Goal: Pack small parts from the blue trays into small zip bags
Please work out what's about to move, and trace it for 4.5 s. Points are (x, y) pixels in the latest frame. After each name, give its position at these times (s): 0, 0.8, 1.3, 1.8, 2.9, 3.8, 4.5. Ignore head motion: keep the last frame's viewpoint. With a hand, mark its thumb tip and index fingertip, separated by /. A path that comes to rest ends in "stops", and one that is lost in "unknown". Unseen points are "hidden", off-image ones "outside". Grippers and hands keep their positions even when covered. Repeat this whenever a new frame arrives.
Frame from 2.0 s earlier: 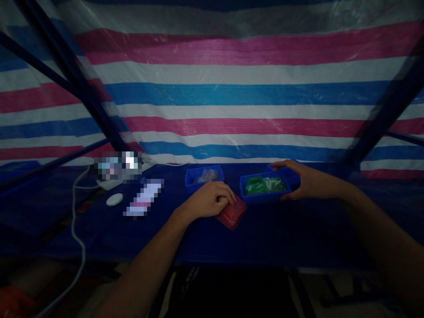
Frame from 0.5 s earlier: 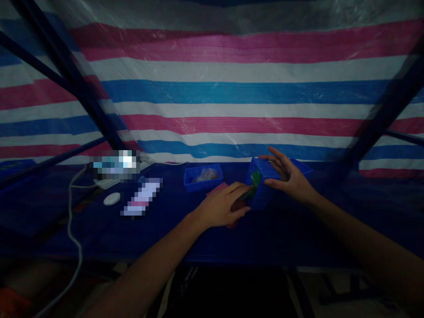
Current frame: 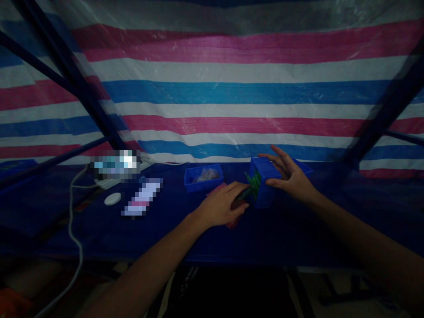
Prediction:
blue plastic tray: (266, 181) (254, 176) (244, 184) (279, 165) (242, 170) (245, 173) (245, 173)
blue plastic tray: (299, 170) (299, 170) (299, 170) (299, 170) (299, 170) (288, 170) (287, 173)
bunch of bagged green parts: (252, 186) (243, 195) (252, 208) (258, 201) stops
left hand: (248, 206)/(252, 189) (250, 208)/(249, 178) (258, 220)/(257, 198) (259, 220)/(263, 192) (254, 206)/(257, 186) (223, 179)/(226, 173) (226, 178)/(231, 174)
right hand: (266, 183)/(272, 146) (253, 189)/(256, 152) (244, 203)/(243, 161) (282, 159)/(287, 131) (255, 176)/(255, 160) (273, 175)/(273, 166) (264, 182)/(260, 167)

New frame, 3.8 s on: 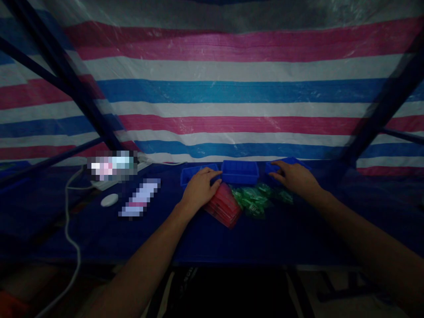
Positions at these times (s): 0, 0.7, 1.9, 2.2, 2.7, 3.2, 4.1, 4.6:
bunch of clear parts bags: hidden hidden hidden hidden (209, 169) (255, 171) (276, 198) (273, 199)
left hand: (221, 179)/(224, 173) (224, 178)/(229, 174) (217, 179)/(212, 174) (216, 180)/(213, 174) (210, 172)/(212, 164) (249, 173)/(257, 163) (267, 197)/(271, 187) (216, 174)/(220, 172)
right hand: (271, 174)/(271, 165) (262, 182)/(258, 166) (262, 179)/(257, 175) (262, 178)/(257, 175) (262, 178)/(256, 175) (263, 179)/(258, 176) (268, 170)/(262, 166) (266, 172)/(261, 168)

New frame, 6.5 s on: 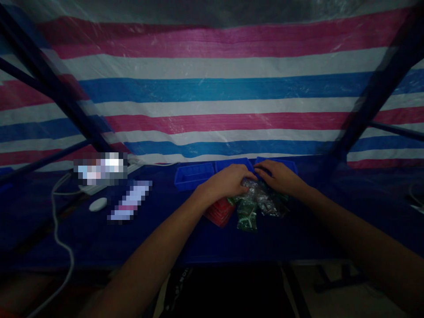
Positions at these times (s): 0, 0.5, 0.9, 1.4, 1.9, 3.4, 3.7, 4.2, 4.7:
left hand: (248, 187)/(260, 181) (221, 175)/(219, 172) (218, 179)/(218, 167) (219, 178)/(224, 174) (219, 178)/(224, 174) (217, 176)/(222, 172) (217, 173)/(220, 163) (224, 204)/(224, 190) (222, 207)/(225, 191)
right hand: (257, 171)/(253, 169) (238, 207)/(226, 188) (238, 203)/(227, 189) (237, 197)/(229, 186) (252, 173)/(247, 166) (251, 174)/(243, 168) (243, 197)/(233, 183) (243, 203)/(232, 186) (243, 204)/(231, 188)

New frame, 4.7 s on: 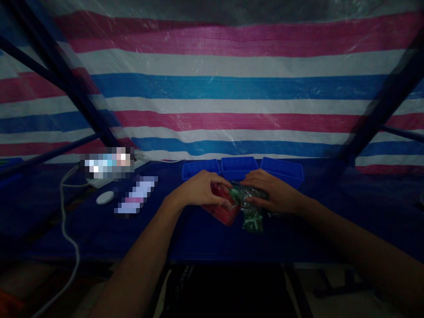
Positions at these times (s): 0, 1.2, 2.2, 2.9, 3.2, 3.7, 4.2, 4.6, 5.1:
small zip bag with green parts: (235, 193) (237, 190) (247, 173) (247, 175) (247, 175) (243, 172) (245, 174) (253, 169) (241, 174)
left hand: (229, 205)/(232, 190) (233, 185)/(237, 185) (242, 178)/(241, 164) (243, 179)/(245, 171) (243, 177)/(243, 163) (241, 177)/(247, 168) (242, 179)/(243, 162) (247, 184)/(248, 167) (242, 179)/(246, 167)
right hand: (249, 203)/(238, 186) (248, 200)/(238, 188) (250, 178)/(253, 169) (250, 180)/(250, 177) (251, 179)/(252, 173) (251, 178)/(248, 173) (249, 181)/(248, 174) (253, 174)/(258, 169) (250, 180)/(250, 168)

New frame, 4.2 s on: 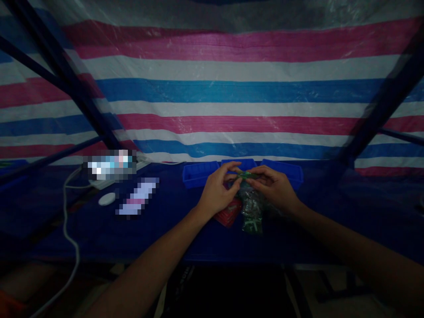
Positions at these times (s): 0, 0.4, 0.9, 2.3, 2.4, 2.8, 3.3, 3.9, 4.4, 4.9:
small zip bag with green parts: (244, 176) (253, 170) (241, 176) (242, 170) (243, 169) (236, 175) (237, 176) (246, 168) (235, 173) (237, 170)
left hand: (242, 181)/(242, 164) (247, 186)/(248, 169) (242, 180)/(246, 169) (234, 178)/(234, 166) (237, 182)/(239, 169) (235, 178)/(239, 175) (237, 179)/(239, 179) (238, 181)/(241, 169) (235, 178)/(238, 170) (229, 175)/(228, 160)
right hand: (249, 183)/(248, 175) (253, 176)/(258, 171) (250, 182)/(250, 170) (243, 178)/(246, 172) (244, 177)/(248, 170) (243, 178)/(244, 174) (243, 180)/(242, 175) (246, 173)/(251, 167) (243, 178)/(244, 165) (241, 172)/(238, 168)

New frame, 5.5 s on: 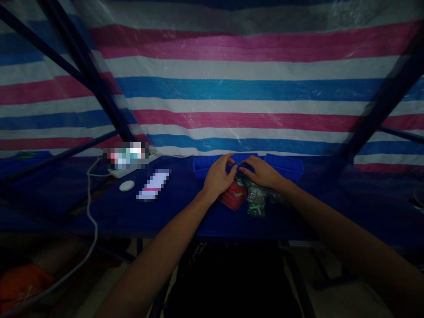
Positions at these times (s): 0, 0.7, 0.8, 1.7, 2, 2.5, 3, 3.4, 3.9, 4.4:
small red zip bag: (233, 193) (234, 190) (235, 188) (241, 163) (241, 158) (239, 167) (248, 165) (244, 168) (249, 164) (241, 160)
left hand: (236, 167)/(237, 155) (235, 165)/(237, 155) (235, 165)/(237, 155) (238, 166)/(234, 149) (234, 162)/(232, 152) (231, 160)/(232, 151) (237, 160)/(239, 154) (240, 165)/(239, 156) (242, 167)/(240, 159) (237, 162)/(238, 160)
right hand: (241, 170)/(239, 165) (242, 191)/(236, 181) (242, 189)/(237, 181) (255, 157)/(253, 156) (255, 158)/(255, 154) (255, 158)/(251, 151) (250, 162)/(250, 160) (250, 164)/(250, 162) (252, 161)/(255, 159) (253, 159)/(252, 156)

